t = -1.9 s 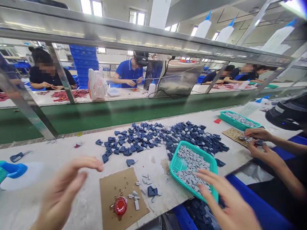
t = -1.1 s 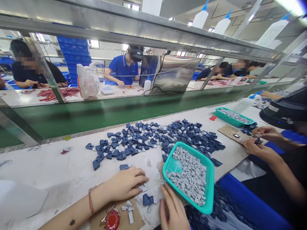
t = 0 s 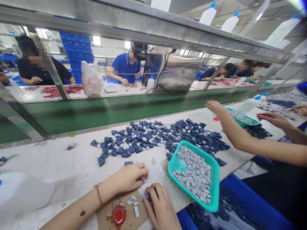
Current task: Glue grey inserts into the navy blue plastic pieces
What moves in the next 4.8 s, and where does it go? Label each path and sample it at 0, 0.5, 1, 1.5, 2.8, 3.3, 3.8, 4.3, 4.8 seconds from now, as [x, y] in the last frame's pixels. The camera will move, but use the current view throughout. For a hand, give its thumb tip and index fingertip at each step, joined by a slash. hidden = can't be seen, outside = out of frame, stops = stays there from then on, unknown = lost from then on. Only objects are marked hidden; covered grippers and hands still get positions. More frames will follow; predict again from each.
navy plastic pieces, small bunch: [149, 197] [149, 188] [148, 178] [113, 177] [105, 177] [110, 176] [113, 176] [114, 177] [113, 179]
grey inserts, small bunch: [143, 179] [139, 168] [126, 177] [120, 174] hidden hidden [120, 173] stops
left hand: [141, 180]/[145, 181] [143, 172]/[141, 169] [127, 164]/[131, 172] [117, 166]/[121, 165] [105, 169]/[109, 170] unknown
right hand: [146, 198]/[144, 195] [144, 193]/[142, 192] [142, 174]/[139, 177] [137, 192]/[132, 179] unknown

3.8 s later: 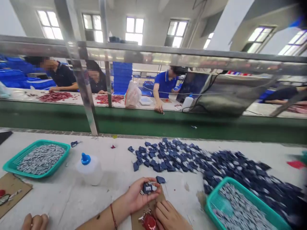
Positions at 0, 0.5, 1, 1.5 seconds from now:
right hand: [157, 219]/[154, 219] [158, 221]/[155, 221] [164, 217]/[160, 211] [173, 220]/[167, 215]

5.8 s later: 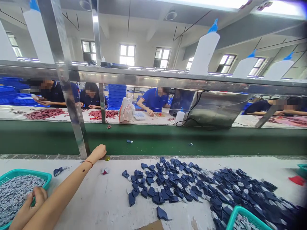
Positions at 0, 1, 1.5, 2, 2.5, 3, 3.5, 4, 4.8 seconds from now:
navy plastic piece with pale tip: [191, 144] [191, 144] [194, 150] [216, 165] hidden hidden hidden hidden hidden
navy plastic piece with pale tip: hidden hidden hidden hidden hidden [131, 200] [131, 200] [125, 203] [121, 204]
left hand: [108, 152]/[106, 151] [131, 143]/[129, 142] [179, 149]/[173, 145] [186, 163]/[185, 163] [185, 209]/[189, 200] outside/[154, 229] [128, 216]/[133, 212] [123, 204]/[128, 201] [123, 207]/[122, 204]

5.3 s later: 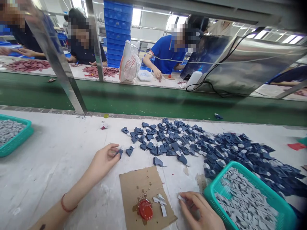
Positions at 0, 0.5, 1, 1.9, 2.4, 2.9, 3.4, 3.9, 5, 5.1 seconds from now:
navy plastic piece with pale tip: [119, 153] [118, 177] [127, 187] [138, 198] [138, 199] [141, 200] [125, 186] [111, 120] [116, 110] [116, 110]
small grey insert: [180, 197] [152, 209] [148, 210] [147, 202] [145, 202] [148, 205] [123, 188] hidden hidden hidden
navy plastic piece with pale tip: [218, 116] [218, 116] [218, 116] [218, 116] [218, 116] [218, 116] [218, 116] [218, 116] [164, 114] [162, 113]
left hand: [120, 153]/[120, 146] [120, 175]/[121, 170] [131, 189]/[129, 186] [143, 202]/[142, 194] [144, 203]/[142, 195] [149, 203]/[148, 196] [123, 179]/[127, 175] [115, 120]/[114, 117] [158, 115]/[162, 113] [160, 116]/[160, 113]
right hand: [182, 198]/[181, 197] [156, 211]/[149, 210] [156, 213]/[147, 215] [148, 204]/[147, 203] [147, 201]/[145, 199] [149, 193]/[143, 189] [213, 195]/[207, 190] [215, 196]/[211, 197] [224, 198]/[228, 218] [223, 198]/[221, 215]

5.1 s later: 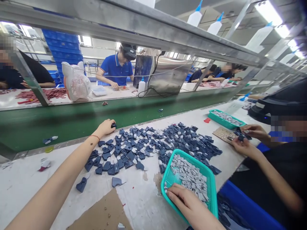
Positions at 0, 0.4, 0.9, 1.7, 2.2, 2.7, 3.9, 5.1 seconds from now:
navy plastic piece with pale tip: [113, 125] [106, 125] [88, 179] outside outside outside outside outside
small grey insert: hidden [165, 187] [164, 187] [165, 190] [167, 189] hidden outside outside
left hand: [115, 127]/[115, 124] [107, 123]/[108, 121] [89, 172]/[95, 162] outside/[78, 210] outside/[75, 220] outside outside outside
right hand: [166, 189]/[169, 205] [166, 188]/[164, 194] [164, 186]/[163, 189] [165, 190]/[164, 189] [167, 192]/[168, 187] unknown

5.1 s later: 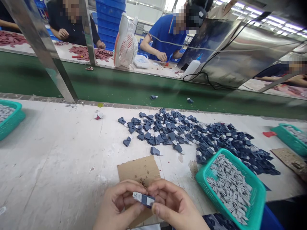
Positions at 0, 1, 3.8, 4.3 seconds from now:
navy plastic piece with pale tip: [144, 199] [138, 150] hidden [56, 93]
small grey insert: [150, 202] [129, 149] hidden hidden
navy plastic piece with pale tip: [153, 97] [153, 97] [144, 150] [136, 184]
small grey insert: hidden hidden [155, 198] [148, 199]
left hand: [146, 200]/[147, 193] [127, 147]/[123, 142] [142, 147]/[142, 143] [133, 179]/[132, 174]
right hand: [153, 201]/[149, 191] [211, 180]/[199, 175] [158, 201]/[150, 200] [150, 200]/[144, 202]

